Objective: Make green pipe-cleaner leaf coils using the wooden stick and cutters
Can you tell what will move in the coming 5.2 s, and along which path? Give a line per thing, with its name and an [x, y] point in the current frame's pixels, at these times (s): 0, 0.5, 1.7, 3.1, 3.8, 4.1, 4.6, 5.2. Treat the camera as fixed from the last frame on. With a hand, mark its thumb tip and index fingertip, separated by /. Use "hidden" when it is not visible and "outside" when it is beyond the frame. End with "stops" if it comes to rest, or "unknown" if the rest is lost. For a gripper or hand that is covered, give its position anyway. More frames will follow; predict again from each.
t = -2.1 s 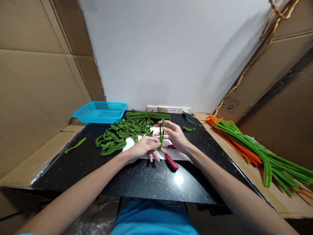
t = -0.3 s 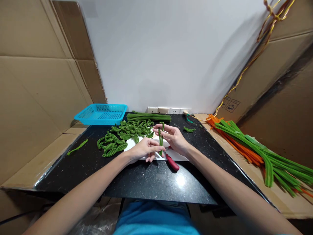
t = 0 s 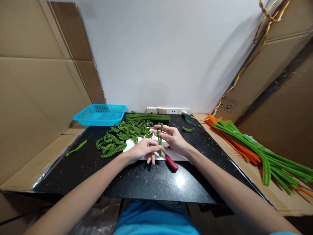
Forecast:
right hand: [159, 134]/[156, 127] [159, 134]/[156, 127] [161, 133]/[157, 126] [166, 125]/[161, 128] [168, 124]/[168, 123] stops

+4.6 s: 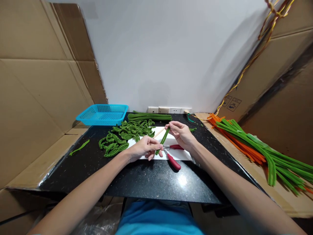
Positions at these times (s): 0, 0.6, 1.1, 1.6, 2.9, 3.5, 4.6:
right hand: [170, 124]/[170, 123] [170, 124]/[171, 123] [171, 123]/[169, 123] [170, 124]/[168, 126] [166, 125]/[165, 129] [167, 125]/[166, 129] [170, 122]/[169, 128]

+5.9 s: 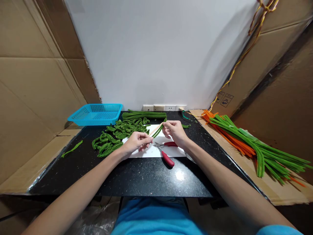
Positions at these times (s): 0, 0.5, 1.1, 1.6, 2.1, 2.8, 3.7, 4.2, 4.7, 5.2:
green pipe cleaner: [157, 133] [149, 143] [152, 145] [146, 130] [150, 135] stops
left hand: [156, 138]/[152, 144] [156, 136]/[154, 140] [155, 136]/[156, 145] [149, 129]/[148, 131] [155, 139]/[149, 141] [153, 138]/[149, 143] [150, 130]/[149, 136] [151, 132]/[149, 138] [152, 132]/[149, 135] [150, 130]/[147, 137]
right hand: [162, 123]/[166, 131] [152, 130]/[157, 138] [153, 130]/[151, 129] [150, 134]/[149, 133] [155, 131]/[156, 135] [155, 133]/[152, 135] [156, 134]/[154, 132] [152, 135]/[152, 134] [152, 132]/[153, 137] [151, 135]/[151, 134]

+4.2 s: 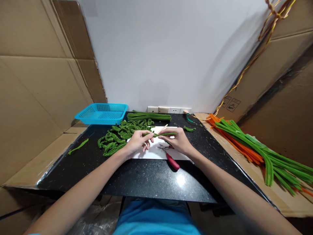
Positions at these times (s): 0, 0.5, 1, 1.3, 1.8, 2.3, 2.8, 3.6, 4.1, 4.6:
green pipe cleaner: [158, 135] [157, 134] [156, 135] [156, 134] [157, 135] [155, 135] stops
left hand: [157, 134]/[154, 140] [158, 134]/[154, 137] [156, 132]/[152, 138] [156, 133]/[151, 138] [157, 135]/[154, 137] [158, 135]/[156, 139] [154, 131]/[153, 136] [157, 136]/[154, 138] [152, 131]/[148, 138] [153, 133]/[148, 137]

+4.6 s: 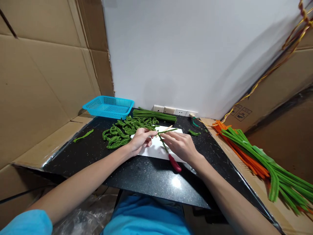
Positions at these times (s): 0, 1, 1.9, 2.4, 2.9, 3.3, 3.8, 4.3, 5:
green pipe cleaner: [159, 133] [160, 134] [161, 132] [159, 132] [162, 132] [163, 133] [163, 133] [162, 133] [160, 142]
left hand: [159, 132]/[153, 135] [162, 135]/[157, 136] [164, 134]/[158, 134] [162, 130]/[157, 131] [164, 132]/[159, 134] [166, 137]/[161, 135] [165, 135]/[161, 134] [165, 132]/[160, 134] [166, 146]/[166, 146]
right hand: [165, 139]/[161, 137] [163, 139]/[160, 138] [161, 130]/[163, 142] [162, 133]/[161, 136] [166, 136]/[161, 133] [162, 132]/[162, 142] [164, 131]/[163, 139] [165, 130]/[164, 134] [160, 140]/[161, 141]

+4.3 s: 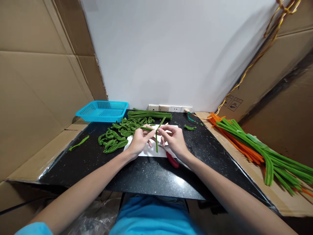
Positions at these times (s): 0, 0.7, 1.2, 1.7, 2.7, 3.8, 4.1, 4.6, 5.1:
green pipe cleaner: [156, 131] [156, 140] [155, 138] [162, 131] [159, 132] [158, 132] [158, 132] [156, 135] [155, 136]
left hand: [159, 131]/[155, 133] [162, 144]/[162, 144] [161, 144]/[159, 143] [161, 141]/[160, 131] [159, 133]/[159, 134] [160, 135]/[157, 137] [160, 135]/[156, 137] [158, 135]/[155, 135] [159, 134]/[154, 136]
right hand: [158, 128]/[158, 133] [155, 139]/[157, 139] [154, 137]/[157, 138] [165, 125]/[164, 129] [158, 132]/[157, 132] [157, 131]/[158, 135] [157, 131]/[159, 135] [154, 134]/[152, 134] [156, 136]/[155, 134]

